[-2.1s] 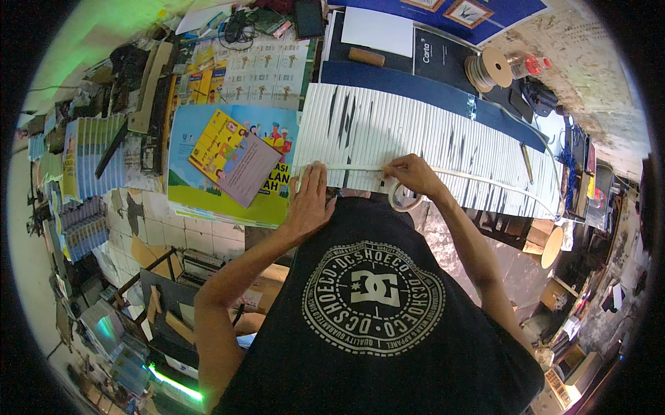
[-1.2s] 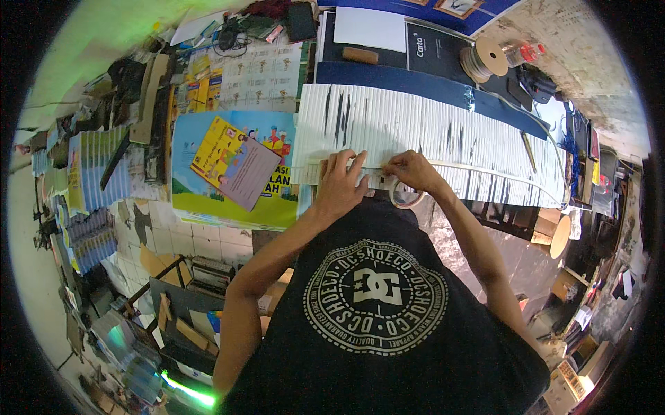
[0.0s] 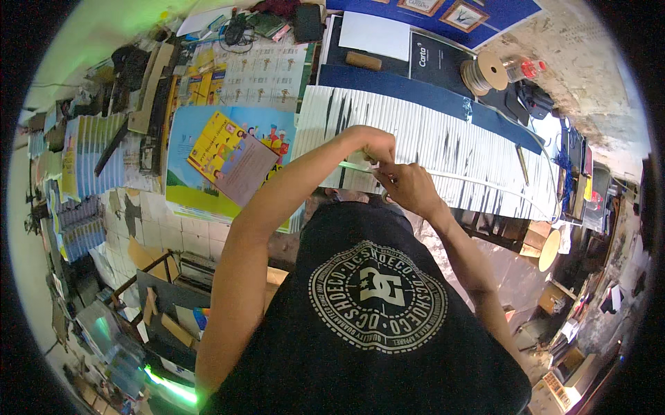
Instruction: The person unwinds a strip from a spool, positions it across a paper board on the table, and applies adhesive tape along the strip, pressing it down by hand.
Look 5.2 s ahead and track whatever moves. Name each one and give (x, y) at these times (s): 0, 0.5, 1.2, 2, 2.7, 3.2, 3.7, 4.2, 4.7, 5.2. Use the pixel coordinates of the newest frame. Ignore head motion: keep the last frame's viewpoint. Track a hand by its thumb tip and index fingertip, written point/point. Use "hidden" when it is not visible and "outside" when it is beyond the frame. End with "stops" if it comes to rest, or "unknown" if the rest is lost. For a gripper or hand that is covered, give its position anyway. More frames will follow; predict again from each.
left hand: (389, 172)/(378, 167) (393, 136)/(384, 118) (342, 175)/(344, 161) (339, 175)/(341, 159) (342, 176)/(344, 165) (339, 177)/(344, 164) (335, 179)/(341, 166) (331, 190)/(327, 160) (331, 201)/(325, 171) (346, 194)/(345, 167)
right hand: (381, 174)/(382, 174) (374, 178)/(376, 177) (374, 172)/(375, 172) (368, 167)/(370, 166) stops

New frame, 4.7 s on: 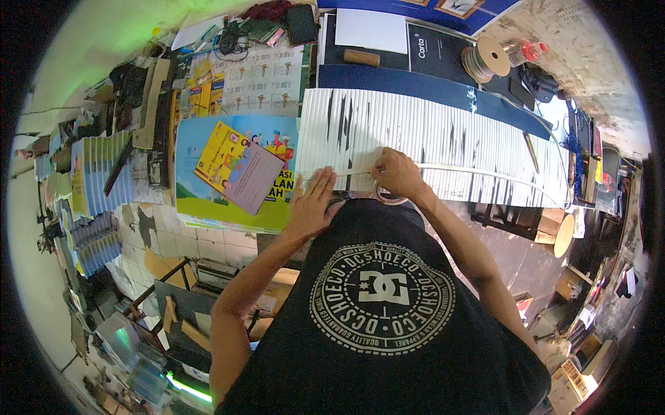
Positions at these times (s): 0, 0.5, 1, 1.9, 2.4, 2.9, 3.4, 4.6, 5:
roll of adhesive tape: (392, 193) (394, 192) (403, 200) (428, 187) (427, 187) (455, 183) (455, 186) (480, 191) (477, 191)
long white strip: (370, 170) (371, 170) (380, 171) (399, 167) (404, 164) (426, 166) (428, 167) (450, 166) (450, 167)
left hand: (341, 202)/(333, 173) (355, 196)/(352, 169) (361, 196)/(365, 169) (361, 194)/(363, 170) (396, 199)/(399, 168) (392, 197)/(393, 167) (391, 196)/(393, 167) (415, 200)/(420, 164) (413, 198)/(419, 163)
right hand: (376, 171)/(381, 167) (376, 169)/(380, 168) (374, 181)/(384, 175) (406, 166)/(411, 166) (405, 164)/(412, 166) (439, 166)/(445, 167) (440, 165)/(443, 166) (464, 170)/(465, 170) (464, 172)/(465, 171)

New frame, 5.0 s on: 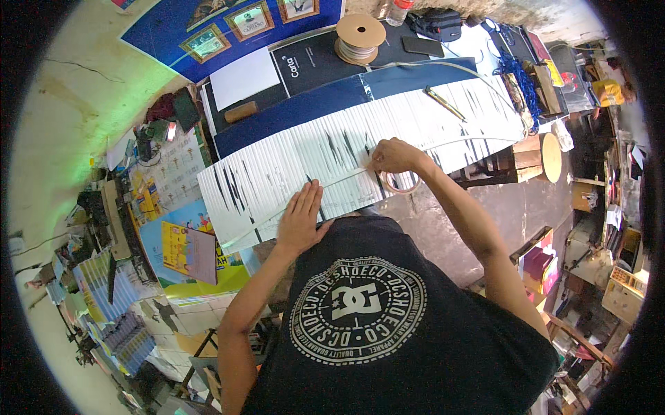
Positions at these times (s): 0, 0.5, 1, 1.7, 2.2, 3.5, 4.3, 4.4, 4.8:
roll of adhesive tape: (400, 178) (398, 178) (433, 165) (430, 168) (433, 169) (465, 159) (464, 158) (467, 153) (495, 152)
long white strip: (355, 172) (365, 164) (379, 162) (381, 162) (398, 156) (407, 157) (399, 157) (400, 158) (443, 142)
left hand: (330, 220)/(318, 187) (368, 205)/(356, 167) (367, 203)/(359, 168) (370, 202)/(360, 167) (398, 189)/(392, 155) (392, 192)/(387, 158) (446, 177)/(439, 144) stops
right hand: (375, 169)/(379, 166) (372, 169)/(377, 164) (408, 155)/(413, 155) (402, 156)/(409, 154) (412, 161)/(421, 160) (444, 144)/(449, 144) (443, 144)/(451, 138) (448, 143)/(457, 138) (474, 139)/(475, 138)

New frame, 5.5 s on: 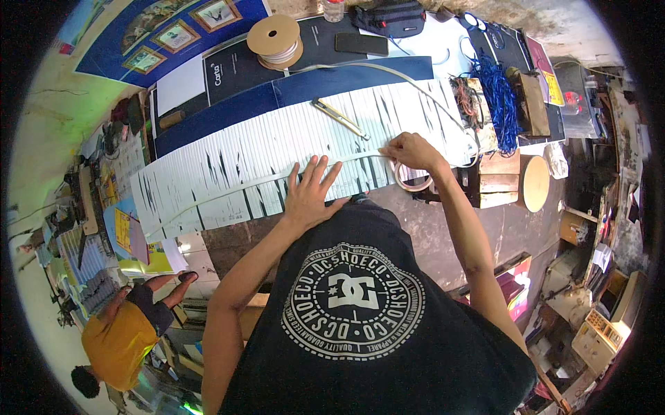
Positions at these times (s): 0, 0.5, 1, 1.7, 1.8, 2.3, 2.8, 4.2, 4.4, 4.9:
roll of adhesive tape: (414, 176) (412, 178) (411, 179) (409, 178) (407, 179) (404, 179) (404, 179) (444, 174) stops
long white strip: (346, 158) (347, 160) (319, 169) (318, 167) stops
left hand: (345, 199)/(338, 164) (347, 198)/(337, 163) (371, 163)/(366, 148) (367, 166)/(366, 144) (364, 173)/(366, 143) (366, 187)/(367, 147) (368, 187)/(367, 148) (366, 187)/(373, 157) stops
right hand: (383, 149)/(394, 156) (385, 154)/(394, 159) (384, 154)/(391, 160) (385, 153)/(393, 162) (383, 153)/(391, 162) (382, 157)/(388, 160) (384, 159)/(390, 162) (423, 156)/(429, 156) stops

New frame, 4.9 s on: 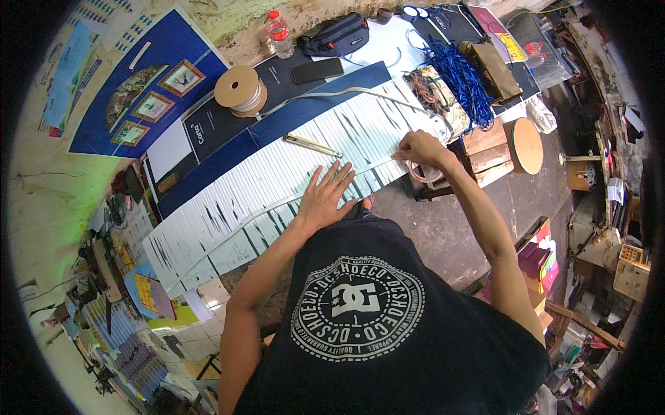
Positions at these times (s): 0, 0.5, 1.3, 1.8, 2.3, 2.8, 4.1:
roll of adhesive tape: (425, 168) (428, 169) (435, 165) (436, 164) (430, 164) (427, 164) (380, 173)
long white strip: (302, 194) (310, 191) (327, 184) (327, 183) (326, 185) (335, 184) (310, 189)
left hand: (354, 200)/(352, 172) (393, 198)/(385, 162) (388, 200)/(381, 162) (387, 199)/(381, 162) (397, 165)/(391, 155) (390, 159)/(383, 160) (288, 200)/(273, 216)
right hand: (397, 156)/(404, 151) (400, 158)/(411, 152) (410, 154)/(416, 153) (408, 155)/(414, 156) (407, 156)/(415, 151) (403, 160)/(411, 149) (353, 170)/(358, 164)

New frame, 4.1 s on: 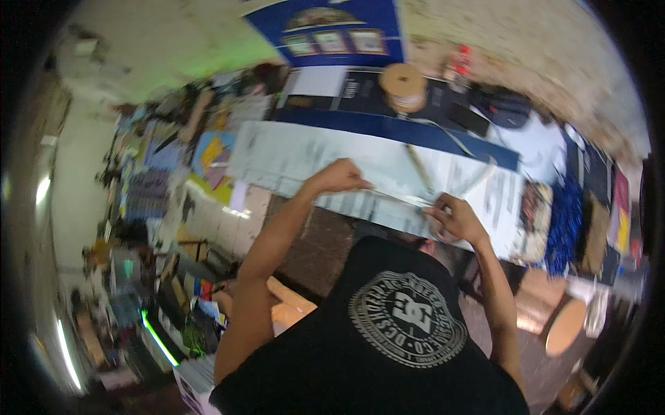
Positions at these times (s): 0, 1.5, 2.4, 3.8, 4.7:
roll of adhesive tape: (445, 229) (346, 193) (361, 199) (374, 197) (382, 204)
long white strip: (390, 195) (317, 174) (331, 176) (340, 177) (350, 182)
left hand: (368, 188)/(349, 189) (306, 176)/(307, 163) (313, 189)/(313, 172) (325, 202)/(332, 177) unknown
right hand: (429, 210)/(437, 209) (328, 181)/(339, 183) (343, 178)/(353, 183) (356, 181)/(365, 184) (367, 184)/(374, 183)

